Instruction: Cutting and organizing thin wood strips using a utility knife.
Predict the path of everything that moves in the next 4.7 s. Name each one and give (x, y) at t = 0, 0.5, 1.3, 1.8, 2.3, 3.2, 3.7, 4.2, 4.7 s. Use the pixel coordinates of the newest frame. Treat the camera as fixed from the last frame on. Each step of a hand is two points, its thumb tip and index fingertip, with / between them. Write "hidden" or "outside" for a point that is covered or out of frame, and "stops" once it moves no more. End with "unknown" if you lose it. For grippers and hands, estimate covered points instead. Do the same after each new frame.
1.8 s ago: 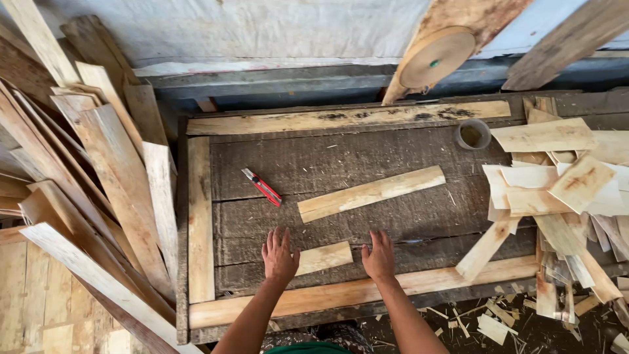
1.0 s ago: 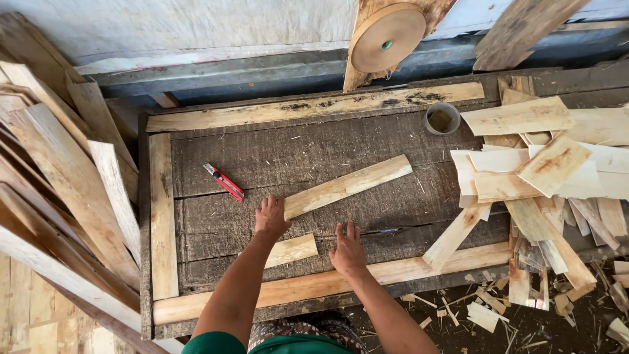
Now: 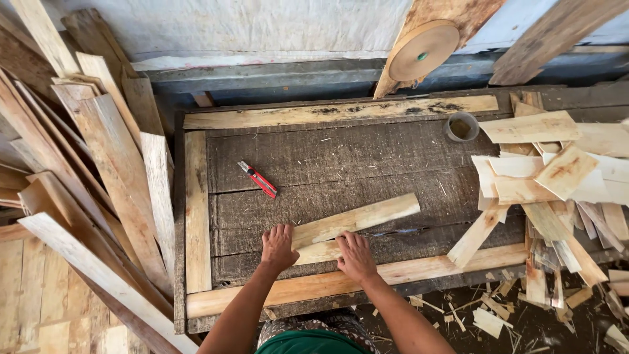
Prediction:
long narrow wood strip: (354, 220) (360, 212) (463, 223) (527, 234) (546, 203) outside outside (621, 104) (621, 104)
short wood strip: (319, 252) (327, 246) (451, 247) (512, 256) (531, 222) (622, 169) (598, 149) (589, 121) (589, 121)
tapered veneer sheet: (530, 128) (530, 128) (530, 128) (530, 128) (530, 128) (530, 128) (530, 128) (530, 128) (515, 122)
wide rectangular veneer sheet: (603, 140) (603, 140) (603, 140) (603, 140) (603, 140) (603, 140) (603, 140) (603, 140) (584, 137)
left hand: (294, 252)/(290, 228) (303, 245)/(294, 231) (417, 267)/(416, 257) (475, 275)/(471, 264) (497, 235)/(494, 226) (570, 172)/(559, 167) (552, 140)/(542, 137) (542, 133)/(522, 129) (514, 134)/(506, 129)
right hand: (340, 258)/(340, 237) (343, 251)/(356, 226) (446, 255)/(440, 248) (503, 268)/(501, 260) (516, 234)/(517, 223) (603, 173)/(606, 173) (601, 147)/(601, 151) (598, 129)/(595, 127) (587, 137)/(589, 144)

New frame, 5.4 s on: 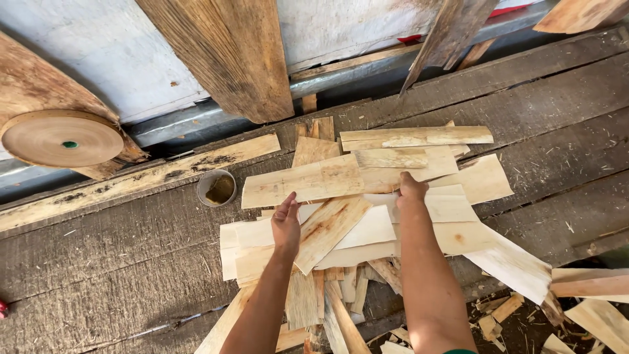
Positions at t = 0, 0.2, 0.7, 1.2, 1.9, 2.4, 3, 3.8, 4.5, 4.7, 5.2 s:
short wood strip: (391, 157) (391, 157) (425, 150) (389, 156) (348, 145) stops
tapered veneer sheet: (303, 182) (300, 183) (299, 181) (292, 197) (286, 241) (279, 246) (278, 243) hidden hidden hidden hidden
wide rectangular veneer sheet: (398, 172) (403, 170) (448, 180) (379, 183) (314, 212) (308, 214) (308, 221) hidden hidden hidden hidden
large knotted veneer sheet: (437, 237) (437, 237) (437, 237) (437, 237) (416, 226) (411, 220) (469, 202) (302, 230) (299, 234) (301, 231) (301, 243)
brown-streaked veneer strip: hidden hidden hidden hidden (415, 192) (417, 188) (432, 170) (340, 177) (341, 157) (313, 158) (284, 225)
left hand: (294, 201)/(294, 193) (294, 202)/(293, 194) (289, 204)/(289, 194) (301, 210)/(298, 204) (269, 225)/(268, 231) (262, 230)/(262, 234) (261, 230)/(262, 236) (266, 233)/(258, 234) (264, 240)/(255, 236) (265, 237)/(259, 238) (266, 233)/(263, 234)
right hand: (402, 171)/(417, 177) (404, 171)/(410, 171) (447, 192)/(457, 194) (387, 194)/(389, 200) (372, 231)/(388, 227) (391, 237)/(394, 236) (448, 240)/(451, 235) (302, 269)/(306, 254) (361, 209)/(383, 182) (355, 205)/(369, 173) (371, 189)/(385, 180)

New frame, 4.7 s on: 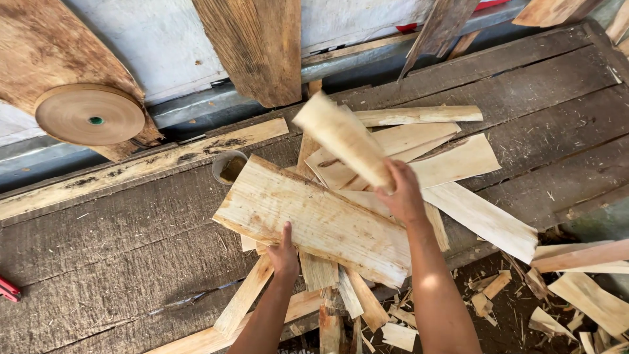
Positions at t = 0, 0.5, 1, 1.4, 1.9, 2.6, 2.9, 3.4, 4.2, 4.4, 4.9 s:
long narrow wood strip: (415, 116) (415, 116) (415, 116) (443, 116) (514, 171) (403, 177) (404, 186) (427, 207) stops
large knotted veneer sheet: (314, 220) (322, 228) (322, 231) (319, 230) (320, 231) (325, 227) (323, 235) (322, 240) (242, 309) (218, 322) (199, 321)
brown-streaked veneer strip: (344, 141) (308, 211) (306, 216) (303, 213) (301, 214) hidden hidden hidden hidden hidden hidden
pale rectangular veneer strip: (413, 138) (413, 138) (413, 138) (433, 137) (486, 161) (339, 188) (334, 191) (335, 195) (235, 279) (195, 295) (115, 337)
long bark-edged veneer sheet: (405, 154) (405, 154) (405, 154) (416, 151) (468, 155) (328, 211) (319, 214) (314, 219) (229, 298) (200, 310) (193, 305)
left hand: (288, 224)/(278, 227) (291, 219)/(283, 222) (288, 224)/(283, 228) (281, 222)/(275, 219) (280, 223)/(273, 221) (303, 234)/(301, 223) (290, 224)/(285, 228) (278, 227)/(287, 225) (191, 302)/(205, 288) (170, 314)/(188, 299) (156, 324)/(164, 335)
right hand: (381, 186)/(394, 154) (387, 173)/(398, 166) (393, 150)/(415, 172) (408, 152)/(410, 153) (472, 163)/(467, 162) (330, 215)/(322, 224) (348, 216)/(350, 214) (336, 220)/(353, 194) (243, 293)/(243, 244) (218, 304)/(214, 258) (185, 310)/(185, 290)

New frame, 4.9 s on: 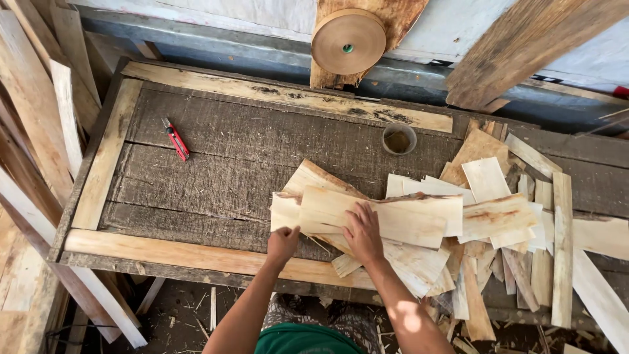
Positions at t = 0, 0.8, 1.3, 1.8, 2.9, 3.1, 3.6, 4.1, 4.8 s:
large knotted veneer sheet: (359, 241) (372, 238) stops
pale rectangular veneer strip: (374, 217) (374, 213) (372, 211) (323, 190) (260, 173) (260, 175) (260, 175) (255, 176) (249, 158)
long bark-edged veneer sheet: (366, 226) (363, 223) (363, 223) (382, 218) (374, 214) stops
left hand: (299, 228)/(296, 239) (314, 195)/(305, 194) (309, 194)/(308, 197) (258, 180)/(261, 177) (207, 200)/(193, 175) (206, 198)/(191, 176) (199, 194)/(196, 179) (217, 176)/(214, 157) (211, 165)/(212, 169)
right hand: (342, 228)/(348, 212) (363, 229)/(374, 213) (360, 229)/(371, 204) (310, 208)/(316, 181) (245, 205)/(249, 177) (251, 206)/(250, 179) (247, 196)/(249, 180) (230, 179)/(238, 175) (236, 176)/(249, 173)

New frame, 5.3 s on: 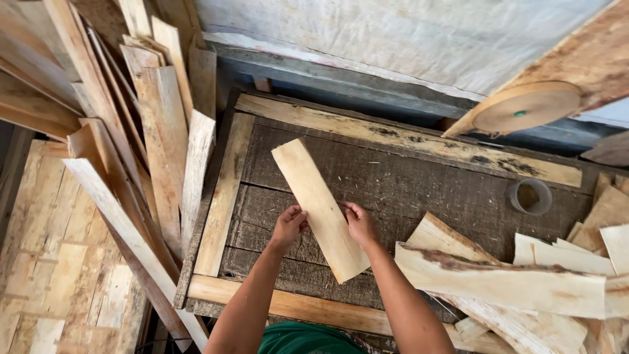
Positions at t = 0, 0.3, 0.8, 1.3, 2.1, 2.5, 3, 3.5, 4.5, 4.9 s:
red utility knife: (296, 185) (296, 185) (301, 192) (343, 190) (332, 201) (330, 202) (326, 199) (322, 201) (318, 212) (320, 225)
pale rectangular veneer strip: (320, 210) (290, 207) (284, 209) (301, 190) stops
left hand: (305, 211)/(307, 212) (275, 210)/(277, 210) (268, 211)/(273, 210) (288, 191)/(278, 176) (308, 212)/(309, 182) (293, 195)/(311, 184) (302, 208)/(308, 180) (300, 207)/(307, 180) (308, 213)/(307, 179) (309, 213)/(309, 179)
right hand: (346, 210)/(340, 203) (309, 200)/(314, 190) (306, 200)/(309, 196) (341, 207)/(342, 202) (329, 212)/(338, 191) (329, 211)/(335, 189) (325, 210)/(332, 188) (321, 213)/(329, 190) (320, 230)/(325, 206) (322, 240)/(326, 217)

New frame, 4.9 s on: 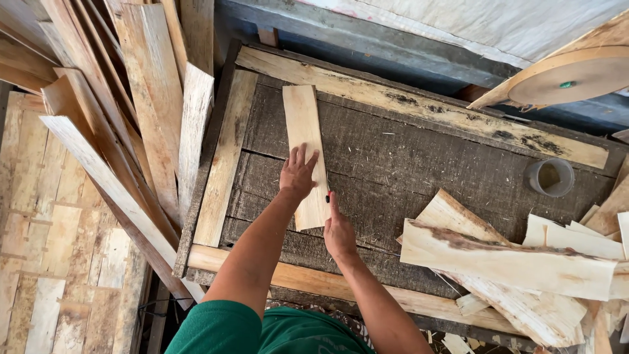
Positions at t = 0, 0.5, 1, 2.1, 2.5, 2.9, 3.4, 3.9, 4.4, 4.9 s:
red utility knife: (328, 199) (328, 199) (328, 206) (332, 222) (334, 225) (334, 222) (338, 218) (331, 214) stops
left hand: (316, 186)/(318, 149) (324, 195)/(326, 165) (324, 194)/(326, 163) (324, 197)/(326, 162) (321, 197)/(327, 173) (319, 200)/(326, 178) (322, 208)/(326, 178) stops
right hand: (329, 215)/(336, 192) (328, 217)/(337, 192) (327, 226)/(337, 201) (332, 239)/(341, 214) (335, 239)/(341, 213) (336, 234)/(341, 214) (338, 231)/(344, 209) (333, 229)/(335, 205) (331, 232)/(336, 208) (331, 233)/(337, 210)

